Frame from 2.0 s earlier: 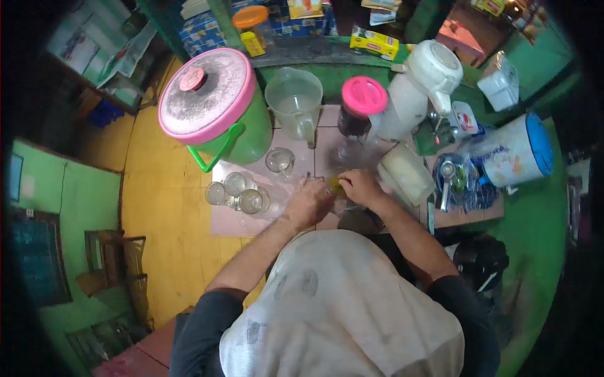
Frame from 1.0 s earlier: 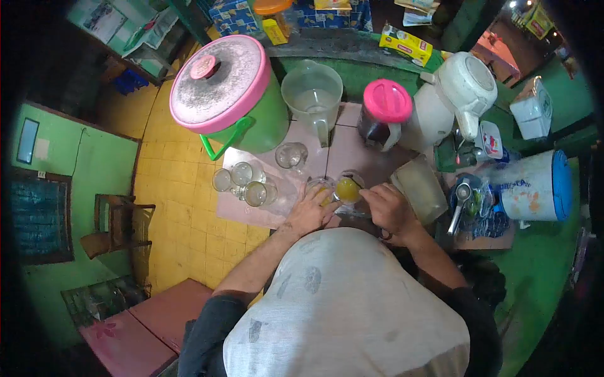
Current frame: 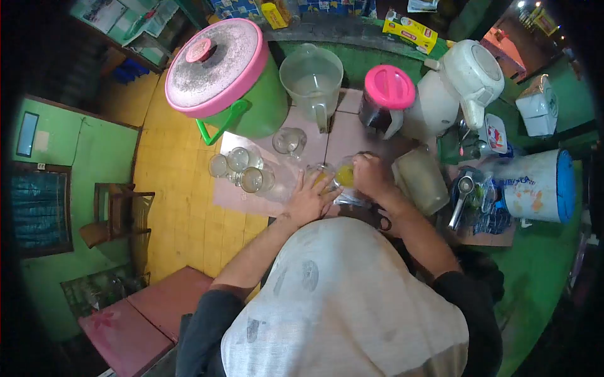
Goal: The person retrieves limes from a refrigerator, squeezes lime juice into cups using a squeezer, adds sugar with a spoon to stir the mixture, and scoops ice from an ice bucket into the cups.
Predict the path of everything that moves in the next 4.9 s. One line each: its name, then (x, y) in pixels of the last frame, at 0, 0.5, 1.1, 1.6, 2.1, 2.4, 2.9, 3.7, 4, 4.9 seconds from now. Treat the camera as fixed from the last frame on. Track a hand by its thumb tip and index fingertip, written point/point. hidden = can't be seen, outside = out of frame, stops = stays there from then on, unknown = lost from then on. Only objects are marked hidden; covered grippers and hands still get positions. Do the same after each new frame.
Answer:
left hand: (330, 204)/(340, 189) (335, 199)/(345, 184) (337, 199)/(349, 184) (339, 200)/(352, 183) (339, 201)/(353, 183) (335, 201)/(348, 182) (335, 201)/(348, 182) (330, 198)/(345, 181) (330, 199)/(344, 181) (334, 201)/(350, 182)
right hand: (357, 163)/(355, 163) (362, 156)/(360, 157) (365, 154)/(363, 155) (365, 164)/(368, 163) (360, 171)/(362, 164) (358, 173)/(360, 165) (362, 170)/(364, 164) (362, 172)/(365, 168) (363, 171)/(365, 167) (366, 165)/(365, 163)

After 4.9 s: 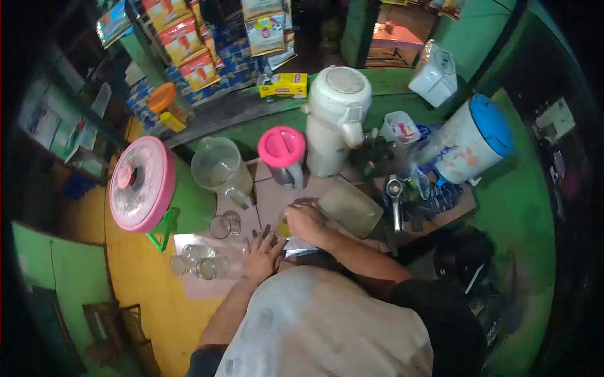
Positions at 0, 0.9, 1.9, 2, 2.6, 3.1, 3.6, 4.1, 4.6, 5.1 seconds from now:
clear plastic cup of juice: (257, 244) (257, 244) (256, 251) (257, 251) (256, 259) stops
pink ice bucket lid: (142, 184) (142, 184) (142, 184) (142, 184) (142, 184) (143, 184) (195, 158) (256, 141) stops
right hand: (288, 221)/(288, 219) (287, 211)/(289, 210) (261, 248)/(261, 246) (258, 243)/(258, 241) (267, 246)/(269, 245) (260, 250)/(261, 250) stops

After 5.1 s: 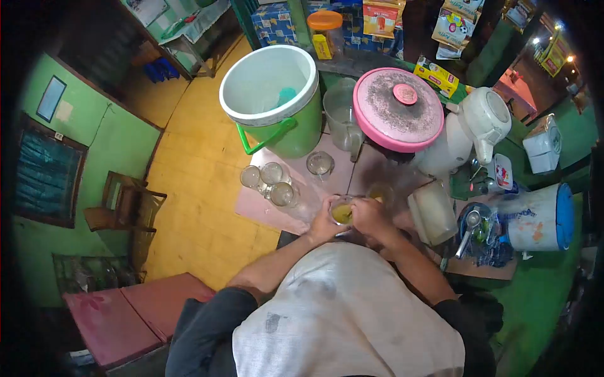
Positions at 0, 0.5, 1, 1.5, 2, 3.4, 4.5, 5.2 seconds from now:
clear plastic cup of juice: (343, 212) (316, 171) (230, 76) (242, 54) (238, 48) (243, 50) (253, 54) (244, 51)
metal spoon: (350, 213) (318, 174) (225, 65) (233, 47) (239, 38) (240, 41) (250, 37) (237, 39)
teal plastic ice scoop: (287, 96) (287, 96) (287, 96) (287, 96) (287, 103) (277, 118) (282, 34) (286, 121)
left hand: (352, 226)/(338, 198) (329, 196)/(315, 147) (237, 86)/(243, 48) (246, 69)/(248, 40) (245, 58)/(239, 37) (245, 60)/(238, 39) (252, 66)/(247, 44) (242, 58)/(235, 38)
right hand: (354, 205)/(353, 206) (336, 157)/(338, 159) (236, 37)/(246, 39) (244, 34)/(257, 34) (261, 111)/(275, 115) (276, 98)/(282, 100) (261, 23)/(270, 16) (280, 100)/(286, 100)

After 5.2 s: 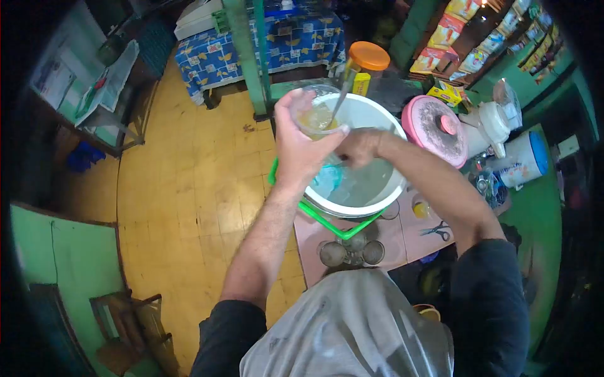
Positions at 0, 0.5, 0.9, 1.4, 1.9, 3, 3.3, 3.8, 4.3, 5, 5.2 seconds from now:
clear plastic cup of juice: (318, 112) (319, 112) (329, 120) (335, 118) (335, 147) (418, 219) stops
clear plastic cup of juice: (422, 207) (422, 207) (422, 207) (422, 207) (422, 207) (481, 195) (479, 203) (333, 123) (331, 125) (333, 123) (329, 119)
metal spoon: (340, 100) (342, 97) (353, 107) (358, 104) (360, 120) (429, 213) stops
teal plastic ice scoop: (327, 177) (350, 176) (389, 142) (392, 131) (346, 166) (346, 166) (346, 166) (346, 166) (342, 175) (337, 187) (338, 181)
left hand: (342, 130)/(300, 92) (345, 129)/(303, 93) (350, 138)/(313, 100) (353, 136)/(315, 102) (370, 170)/(322, 118) (426, 233)/(420, 211) (454, 256)/(436, 211) (381, 157)/(326, 101) (353, 145)/(316, 96) (353, 142)/(315, 96) (351, 140)/(311, 96)
right hand: (352, 163)/(351, 161) (391, 166)/(394, 166) (434, 141)/(440, 146) (434, 141)/(439, 147) (469, 169)/(468, 160) (489, 212)/(507, 174) (496, 230)/(516, 169) (389, 99)/(382, 81) (350, 165)/(348, 162) (351, 169)/(343, 168) (372, 162)/(362, 163)

